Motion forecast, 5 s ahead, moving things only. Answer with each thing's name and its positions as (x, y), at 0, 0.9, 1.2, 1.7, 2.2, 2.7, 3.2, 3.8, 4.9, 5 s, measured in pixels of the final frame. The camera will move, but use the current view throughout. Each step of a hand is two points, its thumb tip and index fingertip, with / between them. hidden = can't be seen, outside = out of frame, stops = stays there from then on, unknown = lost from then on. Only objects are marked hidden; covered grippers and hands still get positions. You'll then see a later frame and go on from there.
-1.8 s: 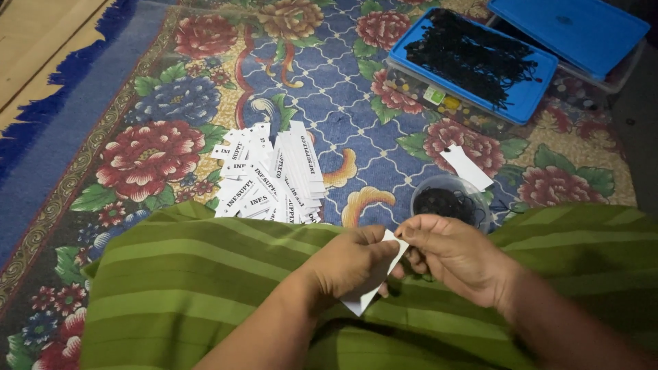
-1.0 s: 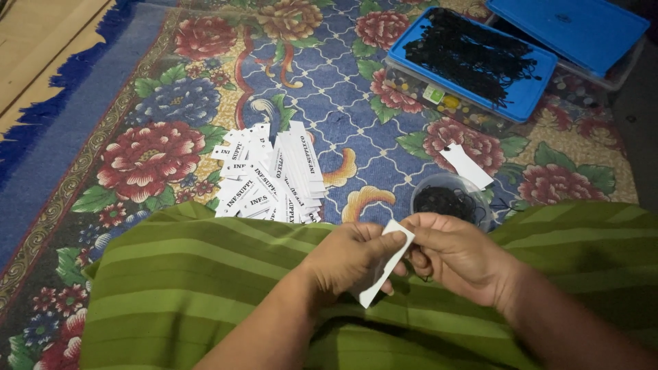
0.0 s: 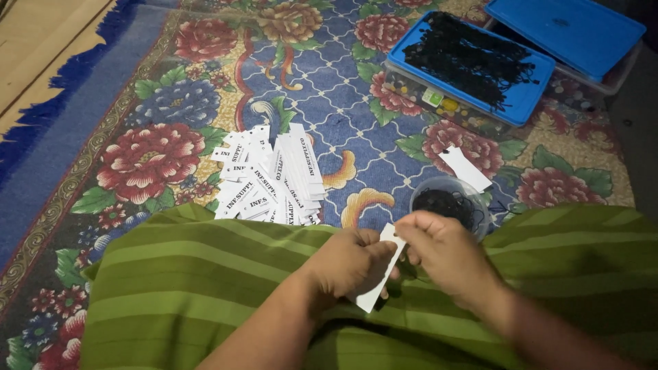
white paper tag: (382, 267) (367, 265) (371, 268) (375, 261) (369, 253) (353, 234) (395, 188) (480, 156) (470, 164) (470, 164)
small black safety pin: (396, 232) (393, 241) (394, 238) (396, 232) (386, 230) (357, 206) (421, 170) (474, 140) (470, 144) (470, 144)
left hand: (389, 246)/(394, 266) (377, 239)/(381, 242) (389, 253)/(391, 248) (379, 246)/(386, 237) (374, 237)/(381, 229) (351, 208)/(351, 202) (345, 200)/(340, 190) (339, 206)/(337, 201) (272, 195)/(265, 195) (262, 189)/(259, 194)
right hand: (402, 231)/(390, 239) (406, 252)/(401, 253) (405, 235)/(397, 234) (408, 236)/(401, 233) (398, 260)/(397, 271) (393, 251)/(378, 240) (419, 229)/(410, 224) (496, 175)/(491, 182) (441, 221)/(438, 217) (444, 214)/(441, 213)

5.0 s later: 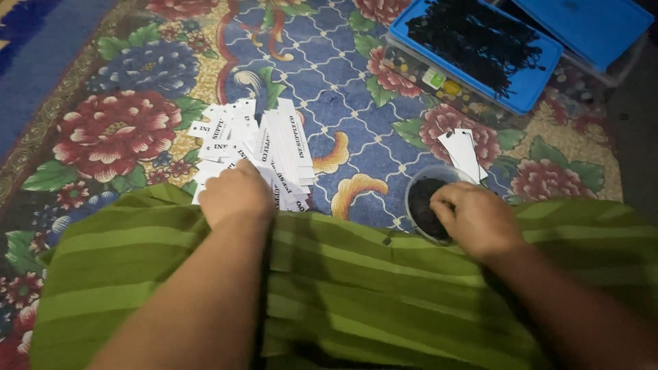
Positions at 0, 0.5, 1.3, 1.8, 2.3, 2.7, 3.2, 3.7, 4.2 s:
white paper tag: hidden hidden (384, 229) (349, 190) (380, 218) (398, 228) (381, 222) (364, 212) (380, 251)
left hand: (248, 177)/(245, 182) (239, 182)/(237, 184) (376, 243)/(368, 233) (361, 197)/(334, 195) (391, 228)/(388, 233) (407, 246)/(407, 244) (388, 237)/(393, 234) (390, 227)/(379, 227) (396, 224)/(382, 254)
right hand: (439, 205)/(435, 203) (445, 209)/(442, 201) (488, 179)/(478, 178) (471, 186)/(463, 184) (494, 177)/(489, 174) (419, 229)/(409, 233) (411, 239)/(393, 200) (384, 241)/(371, 216) (402, 226)/(392, 223)

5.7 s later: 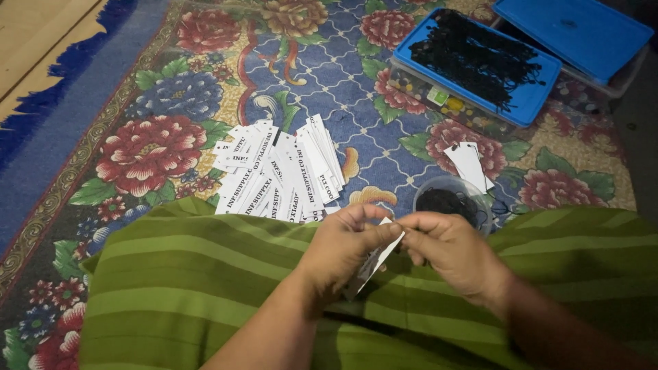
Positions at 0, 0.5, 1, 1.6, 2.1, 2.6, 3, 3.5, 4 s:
white paper tag: (378, 257) (372, 263) (380, 267) (377, 268) (355, 237) (356, 217) hidden hidden hidden
small black safety pin: (395, 222) (399, 218) (398, 219) (397, 220) (376, 250) hidden hidden hidden hidden
left hand: (400, 230)/(391, 223) (393, 220)/(386, 221) (404, 228)/(388, 234) (384, 225)/(389, 227) (338, 195)/(339, 190) (406, 255)/(415, 217) (384, 231)/(383, 210) (384, 213)/(384, 219) (387, 228)/(388, 234)
right hand: (404, 235)/(389, 231) (411, 224)/(400, 222) (408, 232)/(397, 226) (404, 226)/(394, 224) (385, 258)/(372, 262) (418, 243)/(404, 246) (400, 242)/(392, 248) (403, 238)/(398, 244) (406, 236)/(403, 244)

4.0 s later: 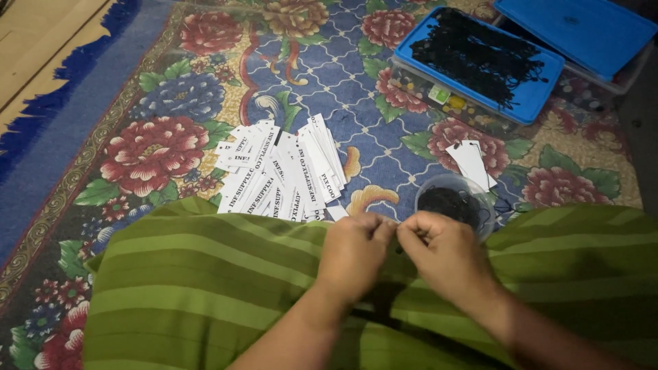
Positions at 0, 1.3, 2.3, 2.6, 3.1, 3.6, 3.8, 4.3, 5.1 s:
white paper tag: hidden (390, 233) (356, 249) (357, 242) (363, 254) (352, 245) (380, 228) (383, 212) (502, 157)
small black safety pin: hidden hidden (360, 218) (361, 212) hidden hidden hidden (345, 197) (480, 137)
left hand: (388, 227)/(388, 233) (382, 233)/(373, 240) (354, 236)/(364, 224) (352, 219)/(367, 218) (349, 209)/(368, 208) (326, 211)/(335, 197) (338, 187)/(348, 198) (351, 202)/(350, 194) (354, 212)/(353, 211)
right hand: (407, 235)/(403, 243) (400, 243)/(391, 235) (391, 240)/(378, 246) (385, 240)/(376, 227) (371, 273)/(367, 277) (375, 276)/(362, 255) (392, 243)/(382, 231) (407, 232)/(402, 236) (524, 169)/(516, 180)

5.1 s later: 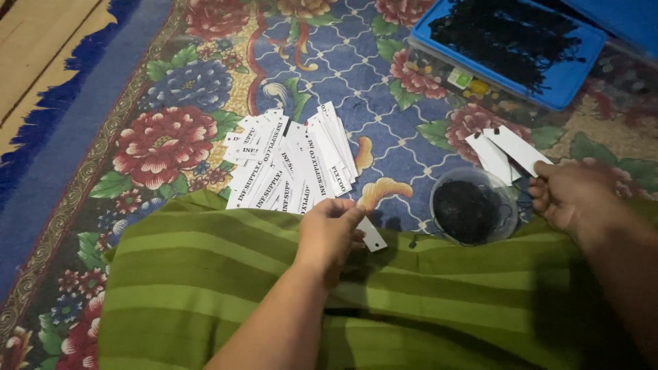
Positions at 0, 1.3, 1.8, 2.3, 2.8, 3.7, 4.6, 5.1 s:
white paper tag: (519, 151) (497, 159) stops
white paper tag: hidden (284, 167) (276, 165) (320, 197) (386, 212) (349, 195) (312, 185) (269, 182)
small black safety pin: (496, 131) (472, 140) stops
left hand: (359, 211)/(359, 209) (291, 189)/(279, 189) (280, 184)/(272, 179) (350, 192)/(336, 203) (399, 215)/(406, 201) (357, 209)/(364, 216) (324, 193)/(319, 198) (290, 183)/(294, 196)
right hand: (543, 163)/(535, 175) (451, 216)/(451, 210) (447, 217)/(447, 207) (450, 203)/(453, 201) (493, 184)/(486, 181) (496, 187)/(492, 185) (464, 194)/(449, 195) (494, 174)/(494, 172)

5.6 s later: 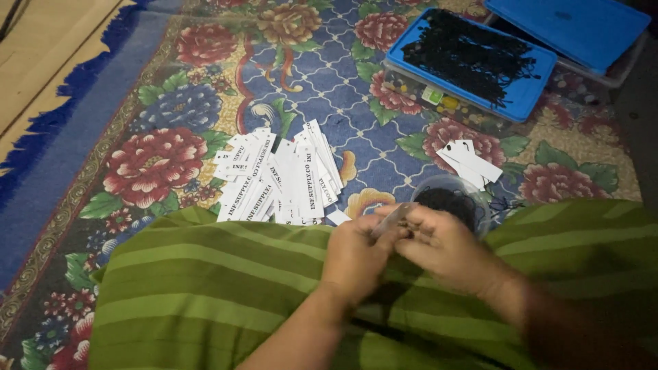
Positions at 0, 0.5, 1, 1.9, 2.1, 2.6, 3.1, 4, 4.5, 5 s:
white paper tag: (388, 222) (370, 217) (400, 233) (402, 237) (403, 236) (406, 243) (397, 233) (371, 214) (411, 227) (475, 170)
small black safety pin: hidden hidden (412, 222) (414, 228) (414, 227) (413, 225) (413, 223) (381, 195) (435, 210) (500, 136)
left hand: (398, 237)/(396, 239) (390, 231)/(387, 249) (403, 243)/(416, 235) (403, 255)/(415, 231) (394, 257)/(397, 224) (387, 267)/(408, 237) (395, 239)/(402, 249) (369, 220)/(379, 214) (399, 251)/(406, 257) (399, 242)/(406, 258)
right hand: (397, 248)/(376, 208) (408, 233)/(401, 231) (418, 220)/(411, 216) (422, 233)/(417, 235) (417, 236)/(412, 238) (416, 239)/(404, 219) (413, 234)/(411, 236) (408, 299)/(396, 282) (425, 220)/(412, 223) (446, 209)/(469, 203)

